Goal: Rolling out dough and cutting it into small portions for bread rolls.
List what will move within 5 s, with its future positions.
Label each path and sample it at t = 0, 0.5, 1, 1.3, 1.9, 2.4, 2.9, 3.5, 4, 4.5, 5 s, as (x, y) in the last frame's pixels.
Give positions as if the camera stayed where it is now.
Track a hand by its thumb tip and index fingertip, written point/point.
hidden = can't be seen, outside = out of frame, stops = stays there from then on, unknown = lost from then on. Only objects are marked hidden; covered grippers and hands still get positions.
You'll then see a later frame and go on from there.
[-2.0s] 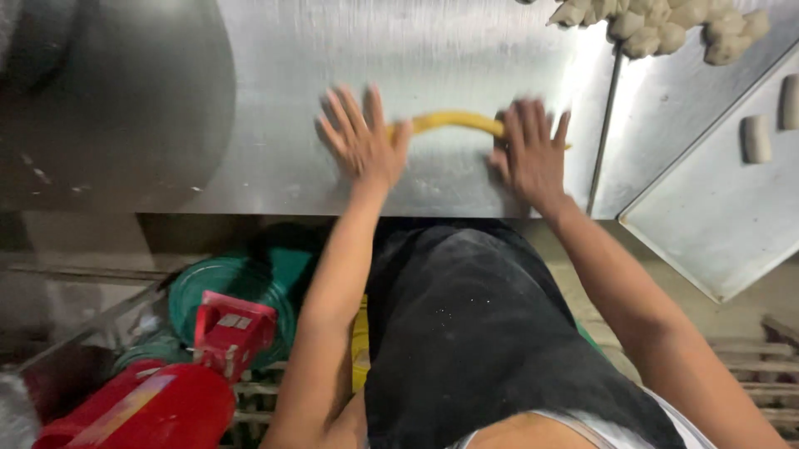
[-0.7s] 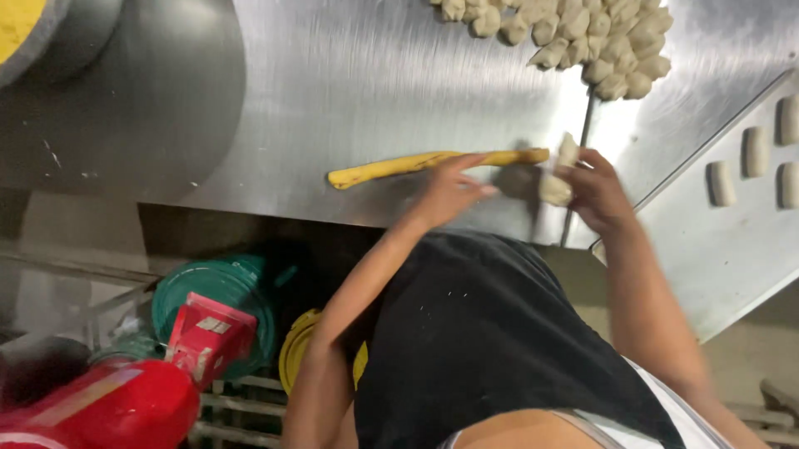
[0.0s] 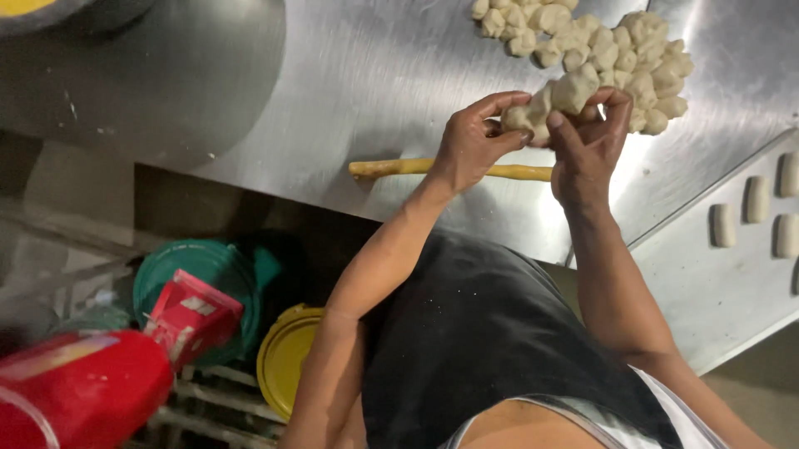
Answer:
yellow filling rope: (431, 166) (431, 166) (431, 166) (431, 166) (431, 166) (450, 163) (433, 164) (489, 167) (478, 168) (458, 161) (458, 161)
white dough piece: (517, 121) (509, 159) (466, 145) (398, 112) (418, 157) (396, 174) (393, 199) (479, 162) (451, 163) (517, 159) (556, 194)
white dough piece: hidden hidden hidden (612, 103) (482, 71) stops
white dough piece: (544, 106) (523, 141) (506, 169) (510, 143) (518, 86) stops
white dough piece: (574, 90) (600, 110) (540, 76) (540, 76) (540, 76) (540, 76) (540, 76) (540, 76) (540, 76) (540, 76) hidden
small piece of yellow filling: hidden hidden hidden hidden hidden hidden hidden (566, 175) (548, 169) (527, 162) (557, 194)
left hand: (527, 139)/(527, 96) (512, 156)/(518, 136) (455, 142)/(457, 128) (408, 132)/(400, 103) (418, 163)/(418, 139) (407, 181)/(404, 161) (393, 204)/(389, 189) (479, 162)/(479, 152) (453, 162)/(452, 153) (519, 174)/(519, 151) (562, 194)/(558, 187)
right hand: (555, 117)/(593, 93) (580, 126)/(586, 106) (509, 175)/(513, 153) (565, 124)/(589, 101) (528, 136)/(522, 104) (553, 163)/(546, 147) (530, 173)/(528, 161) (572, 180)/(576, 160) (565, 139)/(570, 129) (534, 173)/(537, 157) (571, 201)/(578, 189)

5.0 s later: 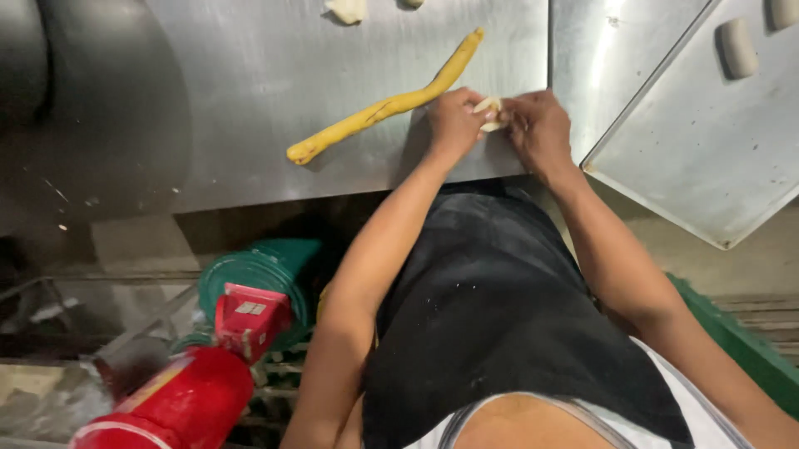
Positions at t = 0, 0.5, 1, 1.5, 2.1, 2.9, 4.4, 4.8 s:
white dough piece: (489, 115) (507, 105) (514, 101) (520, 105) (518, 110) (530, 99) (514, 137) (602, 127)
small piece of yellow filling: (491, 114) (505, 106) (524, 101) (518, 109) (511, 120) hidden hidden hidden
left hand: (497, 112)/(493, 105) (501, 111)/(491, 103) (489, 127)/(506, 106) (474, 129)/(471, 114) (524, 97)/(521, 92) (513, 108)/(520, 93) (382, 147)/(373, 142) (408, 140)/(402, 133)
right hand: (506, 117)/(509, 102) (520, 116)/(525, 102) (534, 78)/(540, 69) (513, 56)/outside (527, 103)/(536, 94) (534, 109)/(529, 91) (519, 158)/(534, 128) (575, 138)/(592, 128)

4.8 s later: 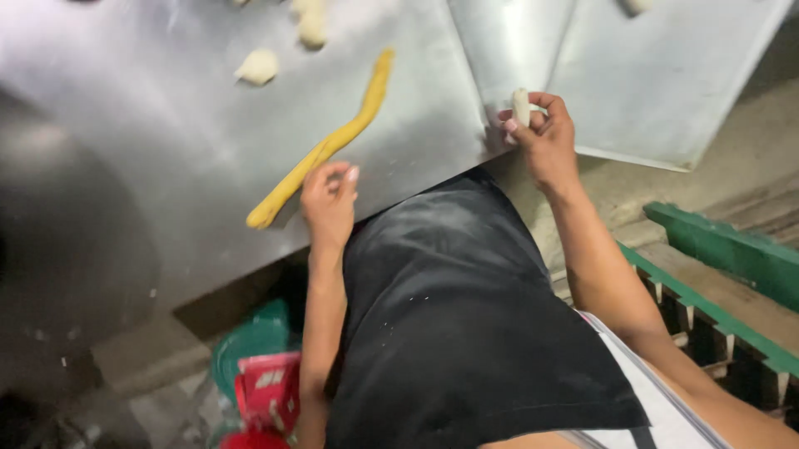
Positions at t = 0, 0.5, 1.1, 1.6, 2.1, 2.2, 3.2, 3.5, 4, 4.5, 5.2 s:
yellow filling rope: (332, 145) (332, 145) (332, 145) (332, 145) (332, 145) (332, 145) (331, 145) (281, 173) (278, 185) (315, 159) (282, 178)
white dough piece: (521, 109) (666, 18) outside outside outside outside (610, 4) stops
white dough piece: (257, 67) (257, 67) (257, 67) (257, 67) (257, 67) (257, 67) (283, 125) (249, 227) (249, 242) (267, 182) (321, 153)
metal baking tray: (655, 69) (655, 69) (609, 30) (590, 42) stops
shaped dough roll: (634, 5) (634, 5) (634, 5) outside outside stops
small piece of yellow filling: hidden hidden hidden hidden hidden hidden hidden hidden hidden (363, 112) (352, 135)
left hand: (354, 173)/(347, 168) (359, 174)/(352, 171) (384, 164)/(377, 161) (365, 179)/(360, 176) (362, 185)/(357, 183) (363, 183)/(356, 181) (289, 129)/(288, 110) (270, 227)/(264, 206) (271, 234)/(264, 223) (291, 166)/(290, 157) (356, 149)/(345, 122)
right hand: (513, 119)/(526, 103) (663, 49)/(698, 15) (675, 68)/(688, 68) (583, 3)/outside (647, 17)/outside (624, 16)/outside (421, 74)/(397, 52) (374, 101)/(359, 92) (381, 100)/(370, 90) (364, 115)/(358, 101) (362, 139)/(359, 125)

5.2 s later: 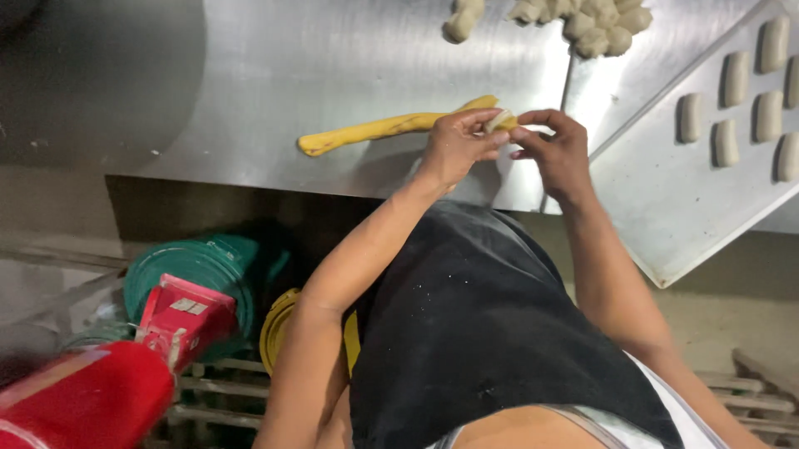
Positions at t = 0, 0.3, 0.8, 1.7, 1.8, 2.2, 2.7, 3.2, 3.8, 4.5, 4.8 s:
white dough piece: (498, 121) (517, 139) (540, 125) (521, 137) (522, 135) (526, 137) (525, 142) (531, 129) (576, 149) (638, 177) (711, 199)
white dough piece: (458, 27) (458, 27) (458, 27) (458, 27) (458, 27) (458, 27) (458, 27) hidden hidden (500, 4) (514, 68)
small piece of yellow filling: (508, 122) (519, 137) (544, 118) (522, 140) (519, 144) (516, 153) (520, 155) hidden hidden hidden hidden
left hand: (504, 136)/(502, 108) (519, 141)/(513, 132) (515, 146)/(535, 132) (516, 145)/(511, 134) (509, 128)/(514, 114) (519, 140)/(516, 121) (513, 140)/(521, 123) (513, 143)/(518, 128) (389, 176)/(377, 171) (491, 25)/(489, 5) (496, 74)/(490, 49)
right hand: (517, 130)/(519, 118) (529, 143)/(530, 135) (549, 138)/(554, 136) (527, 113)/(544, 79) (540, 130)/(535, 115) (537, 138)/(544, 117) (536, 149)/(536, 133) (527, 155)/(528, 130) (543, 67)/(598, 36) (658, 178)/(642, 161) (724, 203)/(718, 179)

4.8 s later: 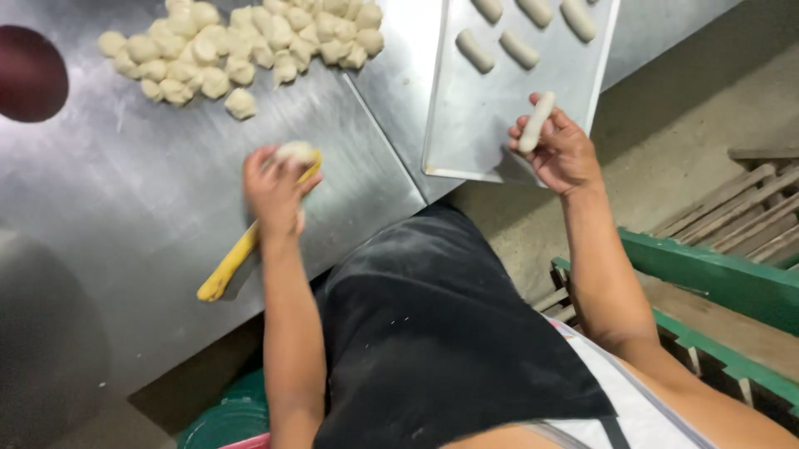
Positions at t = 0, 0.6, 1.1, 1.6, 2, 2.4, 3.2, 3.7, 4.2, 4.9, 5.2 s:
yellow filling rope: (245, 246) (245, 246) (245, 246) (213, 269) (246, 232) stops
white dough piece: (537, 122) (598, 59) (540, 86) stops
white dough piece: (295, 155) (266, 226) (261, 254) (232, 336) (210, 264) (319, 201) (350, 161) (343, 178) (336, 193) (345, 195) (347, 181)
small piece of yellow filling: hidden hidden hidden hidden (298, 186) (343, 182) (360, 147) hidden hidden (364, 196) hidden
left hand: (293, 161)/(275, 147) (260, 230)/(250, 218) (268, 247)/(256, 239) (242, 328)/(236, 320) (236, 247)/(235, 239) (346, 190)/(348, 169) (363, 172)/(366, 153) (327, 197)/(320, 185) (350, 193)/(346, 180) (362, 183)/(352, 177) (359, 181)/(348, 165)
right hand: (544, 123)/(531, 102) (592, 71)/(602, 55) (394, 133)/(382, 122) (304, 191)/(295, 187) (305, 198)/(294, 176) (347, 189)/(344, 173) (373, 159)/(368, 157) (332, 151)/(331, 103) (338, 159)/(329, 126) (375, 174)/(359, 169) (377, 165)/(361, 158)

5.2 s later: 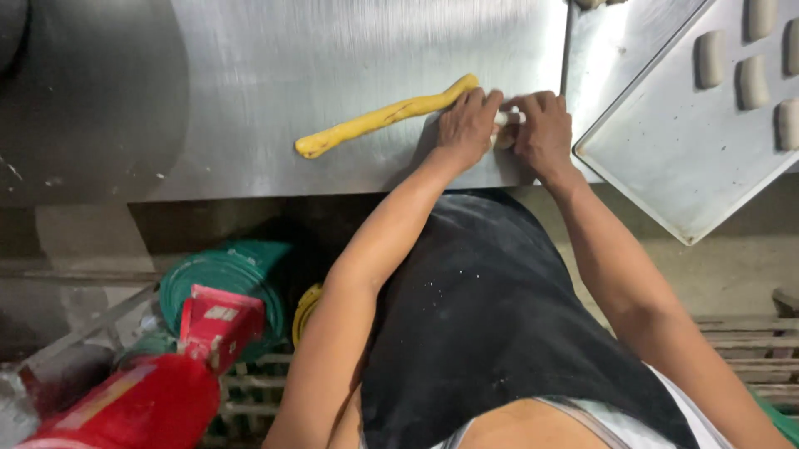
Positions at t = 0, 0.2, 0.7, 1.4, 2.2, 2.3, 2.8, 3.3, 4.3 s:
white dough piece: (507, 122) (510, 125) (508, 119) (505, 111) (616, 151) (627, 148) (638, 115) (654, 112) (691, 105)
left hand: (494, 130)/(497, 108) (496, 129)/(500, 114) (494, 142)/(494, 123) (401, 162)/(391, 154) (422, 30)/outside (407, 17)/outside (286, 58)/outside (167, 150)/(135, 121) outside
right hand: (523, 125)/(514, 108) (516, 133)/(511, 120) (511, 161)/(506, 132) (494, 126)/(523, 83) (627, 157)/(623, 132) (638, 154)/(633, 135) (631, 128)/(649, 121) (616, 120)/(632, 99) (614, 120)/(630, 106)

